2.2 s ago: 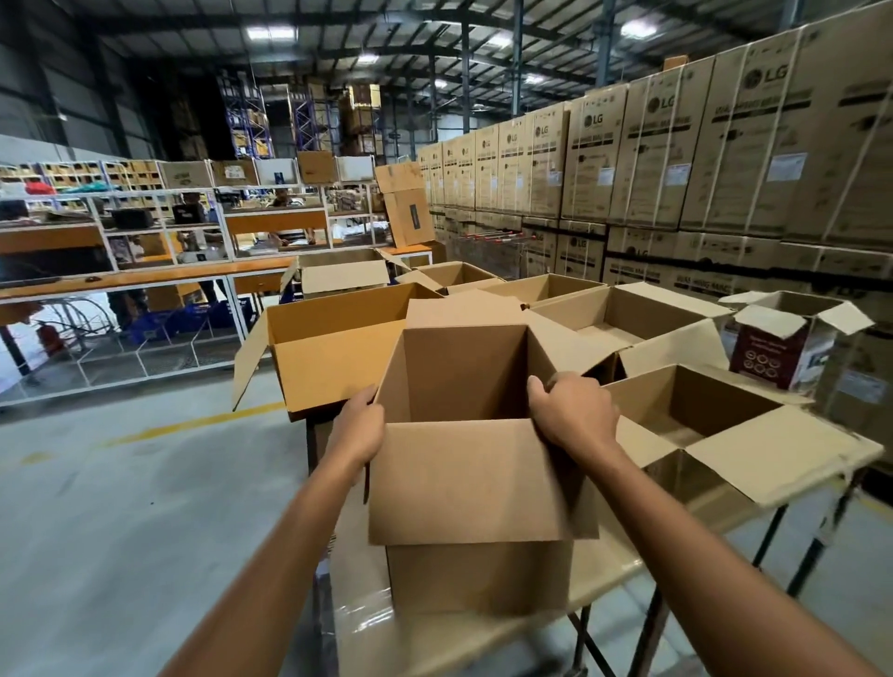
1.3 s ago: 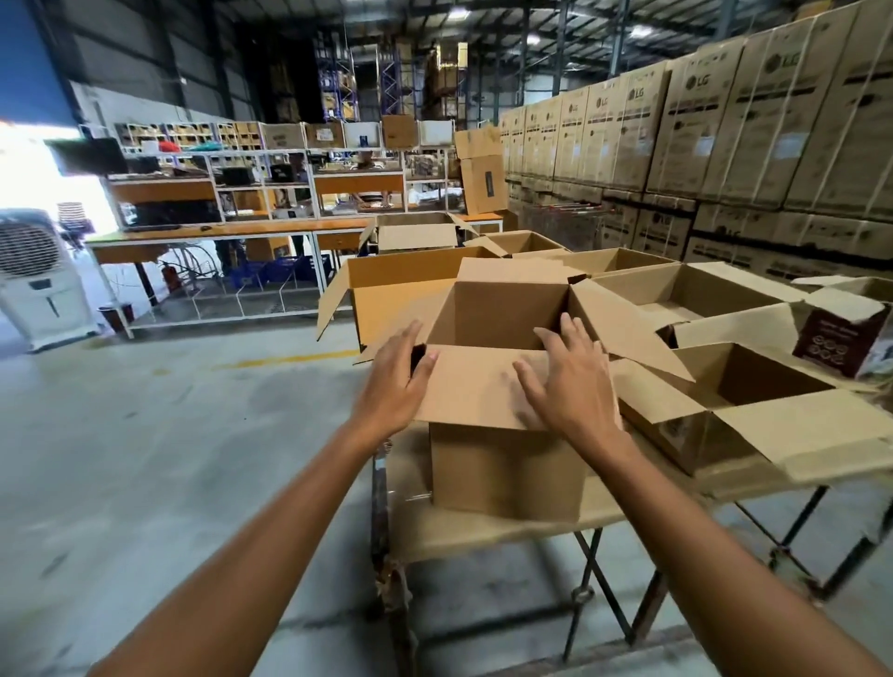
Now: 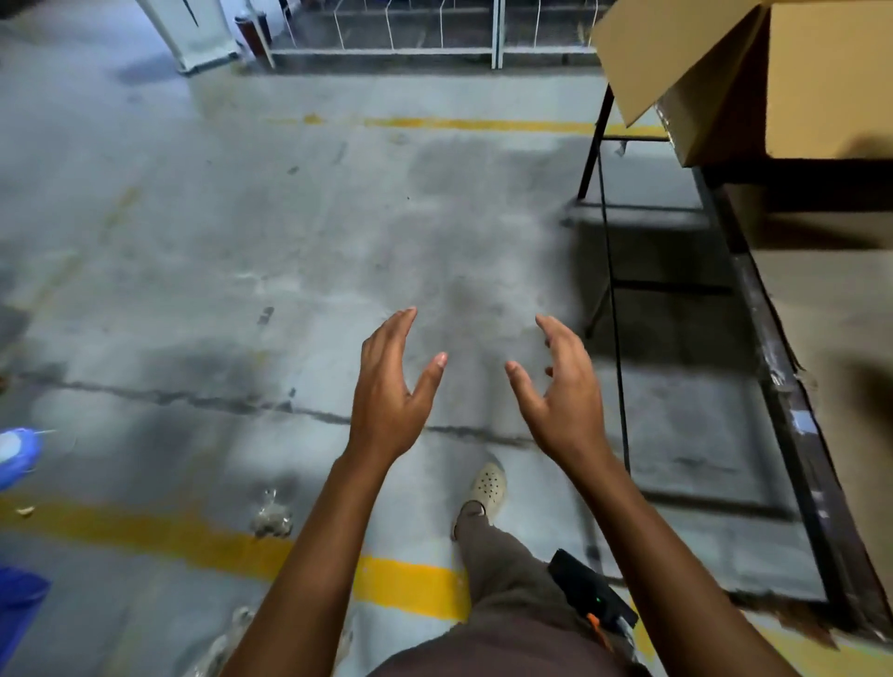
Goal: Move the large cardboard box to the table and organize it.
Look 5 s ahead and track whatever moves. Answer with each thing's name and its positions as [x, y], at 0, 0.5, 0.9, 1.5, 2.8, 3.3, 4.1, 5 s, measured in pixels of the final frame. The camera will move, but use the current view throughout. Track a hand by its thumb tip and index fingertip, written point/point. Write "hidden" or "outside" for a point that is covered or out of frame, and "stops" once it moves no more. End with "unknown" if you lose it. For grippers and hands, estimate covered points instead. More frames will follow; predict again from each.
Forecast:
large yellow-orange cardboard box: [774, 84] [774, 84] [774, 84] [790, 31] [773, 23] outside outside outside
left hand: [441, 352]/[414, 308] [526, 101]/[513, 70] outside outside outside outside outside outside
right hand: [512, 362]/[537, 319] [570, 147]/[601, 118] [680, 28]/outside outside [764, 30]/[782, 69] outside outside outside

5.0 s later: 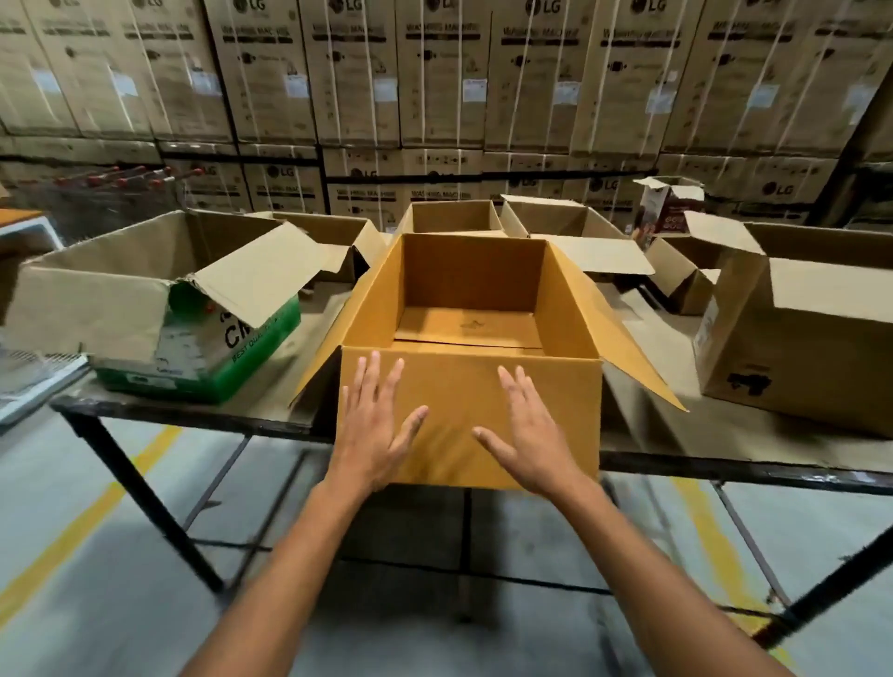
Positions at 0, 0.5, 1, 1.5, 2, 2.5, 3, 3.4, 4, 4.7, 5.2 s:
left hand: [426, 402]/[397, 355] [180, 613]/[140, 572] outside outside outside outside [37, 251]/[43, 246] [120, 215]/[125, 212] [219, 193]/[224, 190] [309, 180]/[315, 176] [369, 182]/[378, 180]
right hand: [473, 425]/[502, 363] [296, 548]/[329, 472] outside outside outside outside [57, 257]/[82, 252] [136, 222]/[156, 220] [230, 196]/[246, 192] [314, 186]/[327, 187] [369, 187]/[379, 189]

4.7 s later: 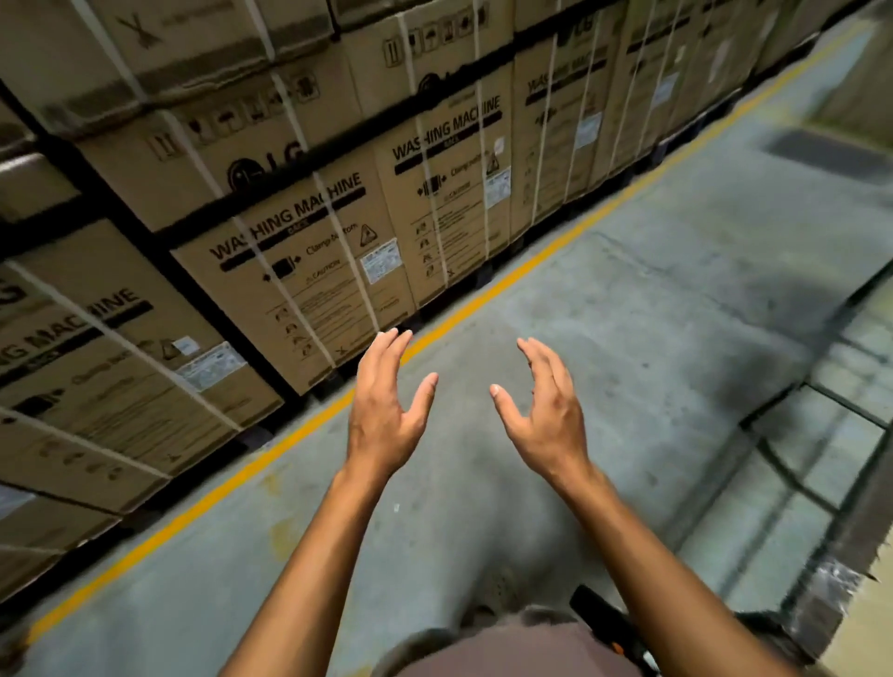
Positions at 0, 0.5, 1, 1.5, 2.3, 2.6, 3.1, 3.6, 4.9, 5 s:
left hand: [432, 374]/[409, 333] [564, 216]/[558, 193] [684, 118]/[694, 105] [886, 41]/outside outside outside outside outside outside outside
right hand: [497, 385]/[518, 343] [602, 238]/[631, 227] [708, 148]/[741, 150] outside outside outside outside outside outside outside

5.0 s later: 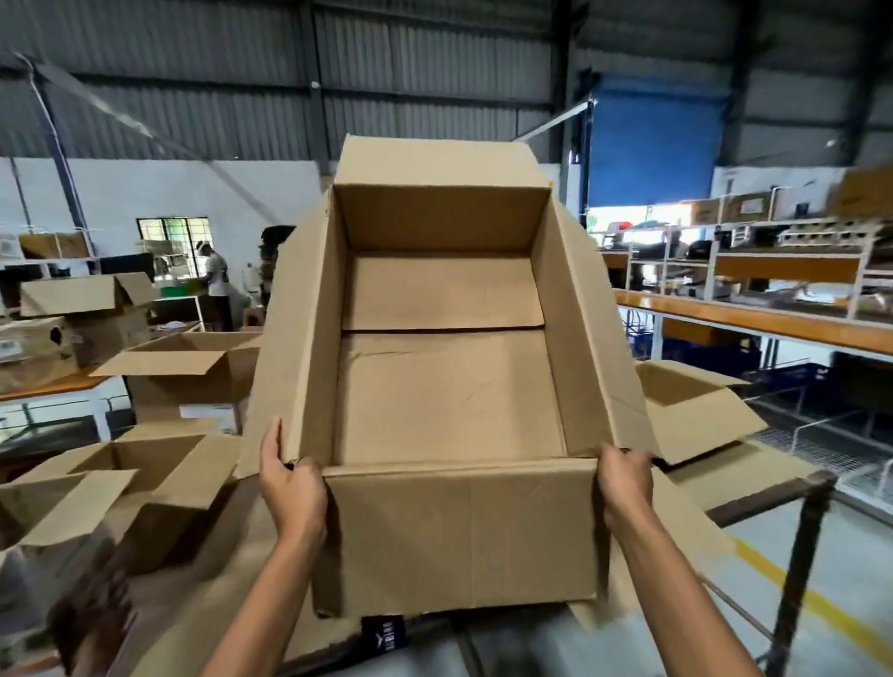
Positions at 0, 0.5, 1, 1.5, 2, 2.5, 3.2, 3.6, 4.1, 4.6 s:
wide shallow brown cardboard box: [449, 374] [720, 378] outside outside outside outside [807, 408] [733, 384] [669, 350] [604, 337]
left hand: [305, 461]/[275, 420] [579, 418]/[557, 378] [840, 455]/[814, 414] outside outside outside [772, 395]/[762, 391] [707, 379]/[696, 379] [657, 345]/[647, 345] [597, 335]/[588, 331]
right hand: [599, 449]/[622, 451] outside outside outside outside outside outside/[887, 387] [799, 362]/[790, 360] [711, 332]/[705, 332] [637, 321]/[633, 322]

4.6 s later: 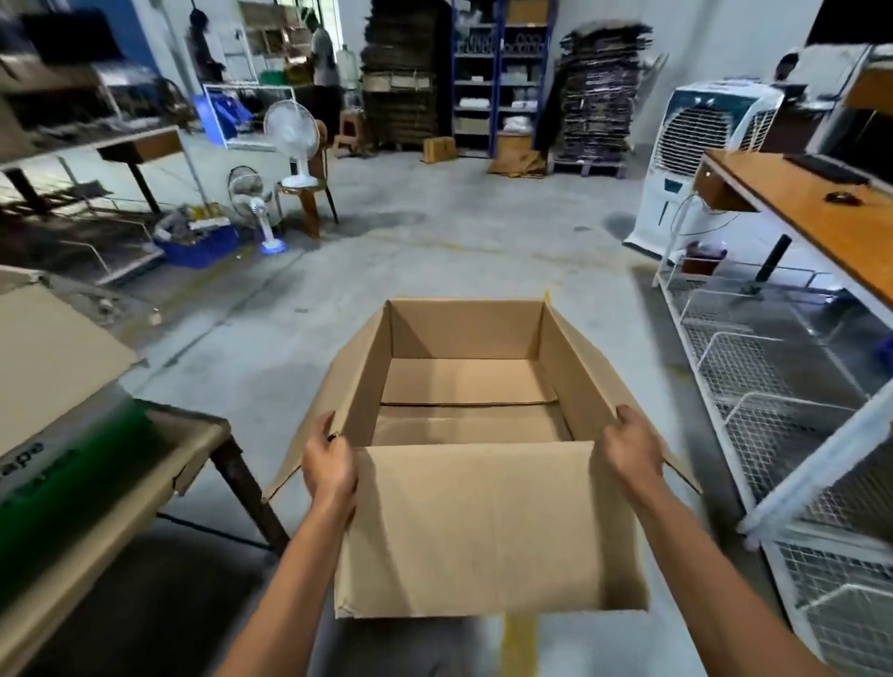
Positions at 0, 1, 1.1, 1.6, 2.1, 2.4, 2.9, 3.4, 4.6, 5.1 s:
wide shallow brown cardboard box: [472, 423] [365, 228] [347, 224] [235, 190] [113, 136] [38, 108] outside outside outside outside
left hand: [334, 446]/[333, 410] [309, 259]/[284, 244] [297, 257]/[270, 244] [194, 220]/[161, 206] [88, 173]/[47, 151] [37, 151]/outside outside outside outside outside
right hand: [618, 435]/[611, 426] [446, 216]/[441, 203] [427, 213]/[421, 201] [311, 179]/[307, 170] [200, 140]/[194, 129] [121, 122]/[111, 110] outside outside outside outside

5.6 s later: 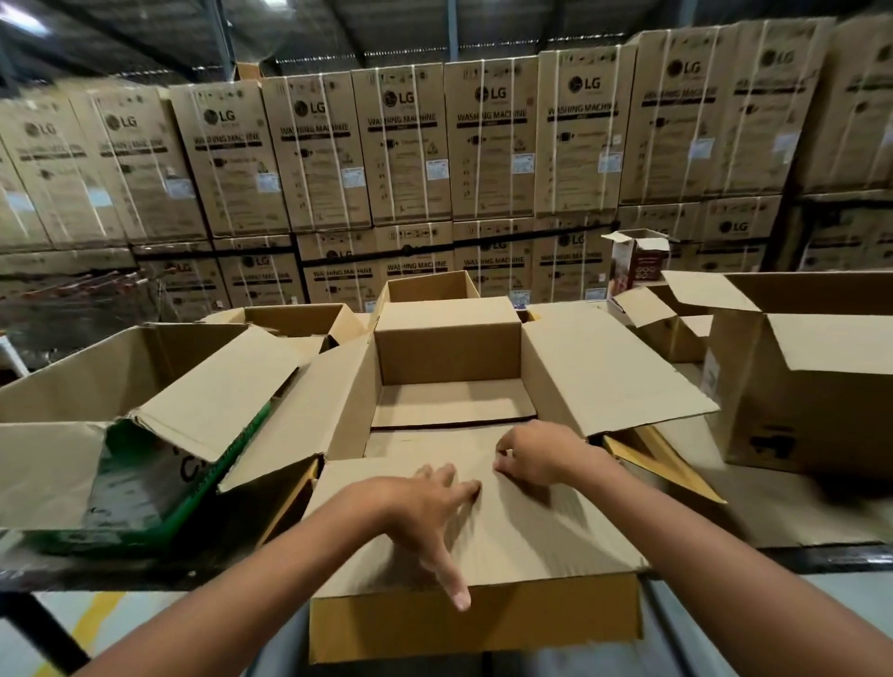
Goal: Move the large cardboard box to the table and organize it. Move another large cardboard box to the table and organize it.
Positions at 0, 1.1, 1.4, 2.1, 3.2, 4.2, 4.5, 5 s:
wide shallow brown cardboard box: [458, 426] [469, 376] [463, 390] [463, 391] [372, 425] hidden hidden hidden
left hand: [463, 587]/[482, 475] [475, 426]/[467, 435] [478, 425]/[432, 434] [369, 405]/[342, 392] [200, 468]/[193, 425] outside outside outside
right hand: [492, 459]/[504, 458] [493, 385]/[533, 418] [504, 386]/[533, 414] [550, 384]/[570, 372] [292, 461]/[312, 424] outside outside outside

